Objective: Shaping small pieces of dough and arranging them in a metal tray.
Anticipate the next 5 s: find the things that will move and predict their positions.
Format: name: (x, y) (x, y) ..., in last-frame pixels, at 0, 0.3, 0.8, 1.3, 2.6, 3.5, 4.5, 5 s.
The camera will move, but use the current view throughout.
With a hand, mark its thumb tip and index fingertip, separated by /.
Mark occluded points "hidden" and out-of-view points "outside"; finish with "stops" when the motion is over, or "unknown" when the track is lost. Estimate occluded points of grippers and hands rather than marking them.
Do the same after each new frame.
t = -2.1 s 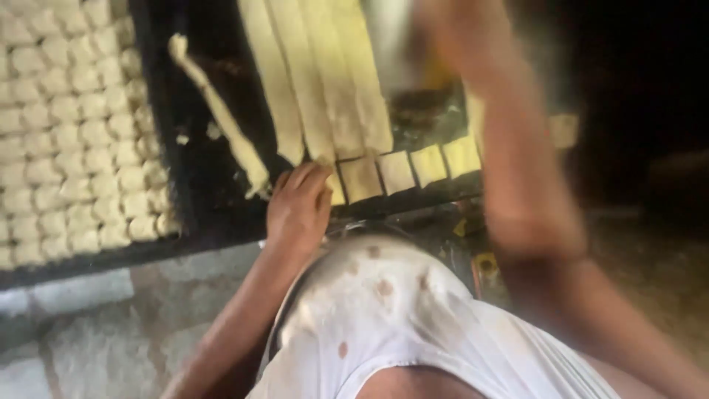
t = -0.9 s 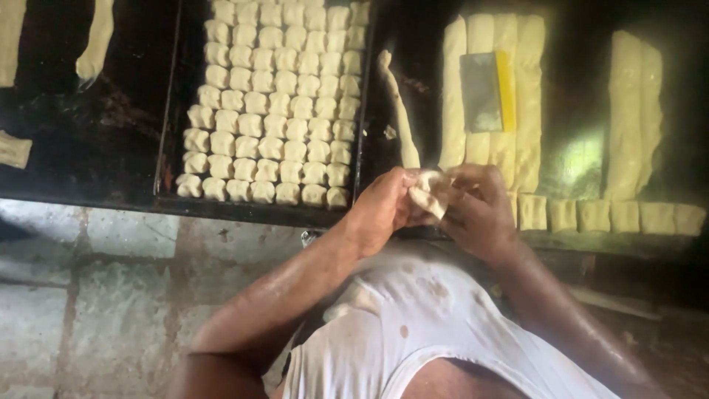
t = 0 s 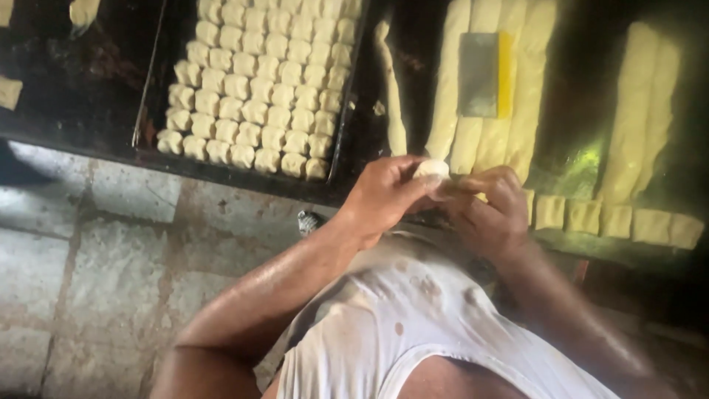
small dough piece: (432, 171) (427, 181) (418, 167) outside hidden hidden hidden hidden
left hand: (433, 182)/(443, 171) (424, 190)/(427, 182) (312, 157)/(280, 113) (270, 160)/(257, 134) (177, 277)/(176, 273) (189, 227)/(179, 218) (196, 191)/(190, 181) (206, 183)/(203, 177)
right hand: (440, 200)/(449, 193) (426, 171)/(420, 146) (424, 158)/(420, 136) outside outside outside (402, 48)/(420, 12) (355, 54)/(365, 58)

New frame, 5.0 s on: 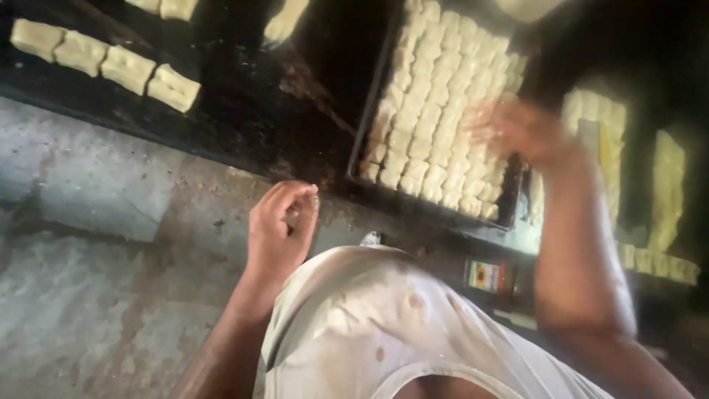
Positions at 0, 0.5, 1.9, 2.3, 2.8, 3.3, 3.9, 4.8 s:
left hand: (311, 194)/(310, 187) (309, 200)/(306, 192) (303, 200)/(301, 192) (321, 197)/(320, 190) (314, 202)/(314, 194) (293, 204)/(294, 196) (277, 188)/(280, 180) (296, 177)/(298, 168)
right hand: (472, 113)/(461, 113) (389, 98)/(396, 75) (447, 127)/(463, 95) (469, 153)/(481, 133) (448, 173)/(447, 182) (387, 145)/(381, 161) (479, 58)/(495, 56) outside

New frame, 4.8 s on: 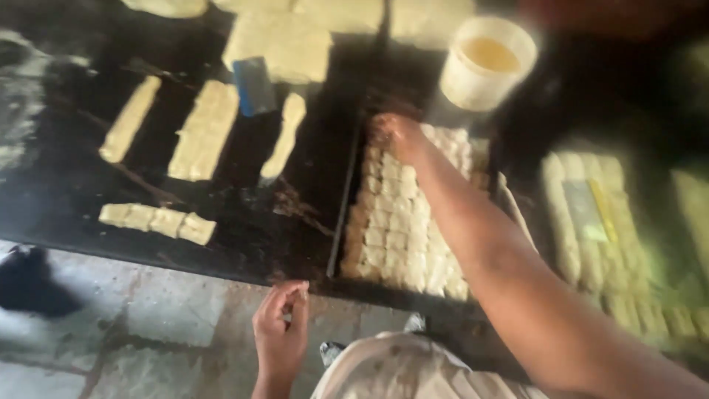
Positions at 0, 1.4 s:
metal tray of shaped dough: (412, 211) outside
left hand: (302, 300)/(303, 292) (357, 248)/(342, 244)
right hand: (382, 127)/(374, 122) outside

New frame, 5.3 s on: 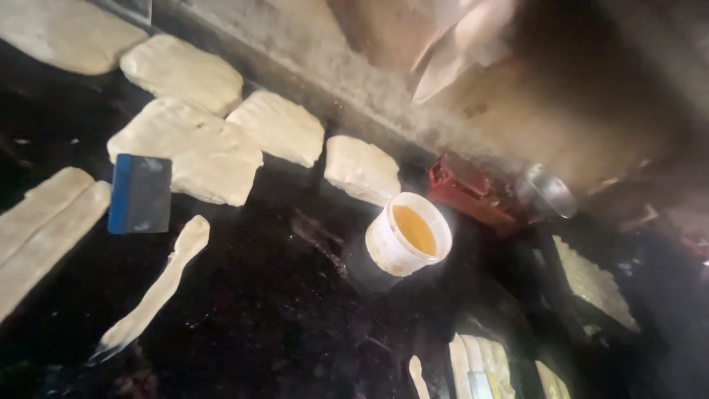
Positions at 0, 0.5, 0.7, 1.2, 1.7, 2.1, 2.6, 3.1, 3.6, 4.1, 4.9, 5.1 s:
dark metal tray: hidden hidden hidden outside outside outside (353, 378) (330, 367) (373, 393) (330, 397) stops

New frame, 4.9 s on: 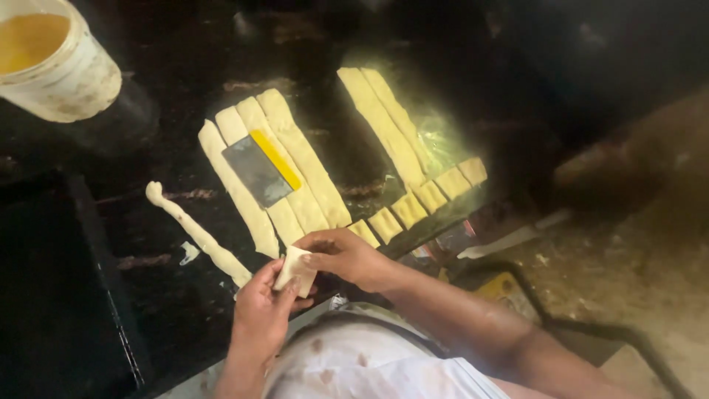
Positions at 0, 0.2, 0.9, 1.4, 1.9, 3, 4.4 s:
small dough piece: (295, 269) (269, 275) (278, 259) (243, 286) (203, 313) (148, 382) outside
small dough piece: (362, 234) (362, 234) (362, 234) (362, 234) (362, 234) (362, 234) (183, 279)
left hand: (299, 280)/(298, 260) (270, 276)/(274, 263) (260, 295)/(247, 301) (213, 295)/(236, 278) (194, 327)/(183, 304) (162, 375)/(157, 356) (171, 306)/(153, 287)
right hand: (306, 263)/(291, 256) (276, 279)/(263, 263) (278, 268)/(265, 258) (245, 311)/(224, 295) (201, 327)/(171, 320) (206, 308)/(204, 302) (235, 284)/(220, 279)

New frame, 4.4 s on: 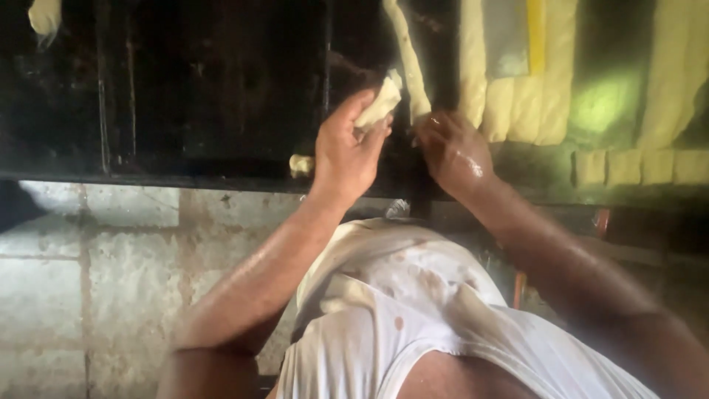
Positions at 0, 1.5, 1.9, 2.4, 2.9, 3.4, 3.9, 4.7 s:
small dough piece: (379, 103) (472, 149) (442, 145) (404, 157) (314, 165) (302, 173) (289, 166) (261, 168)
small dough piece: (590, 167) (590, 167) (590, 167) (590, 167) (590, 167) (590, 167) (590, 167) (361, 120)
left hand: (384, 120)/(376, 93) (455, 170)/(439, 163) (445, 161)/(454, 140) (396, 149)/(369, 85) (257, 139)/(254, 128) (308, 170)/(309, 165) (282, 157)/(284, 152) (364, 134)/(361, 116)
right hand: (425, 137)/(415, 124) (476, 156)/(475, 146) (454, 177)/(464, 166) (412, 158)/(418, 146) (339, 153)/(358, 166) (476, 136)/(473, 133) (635, 149)/(639, 143) (417, 122)/(411, 114)

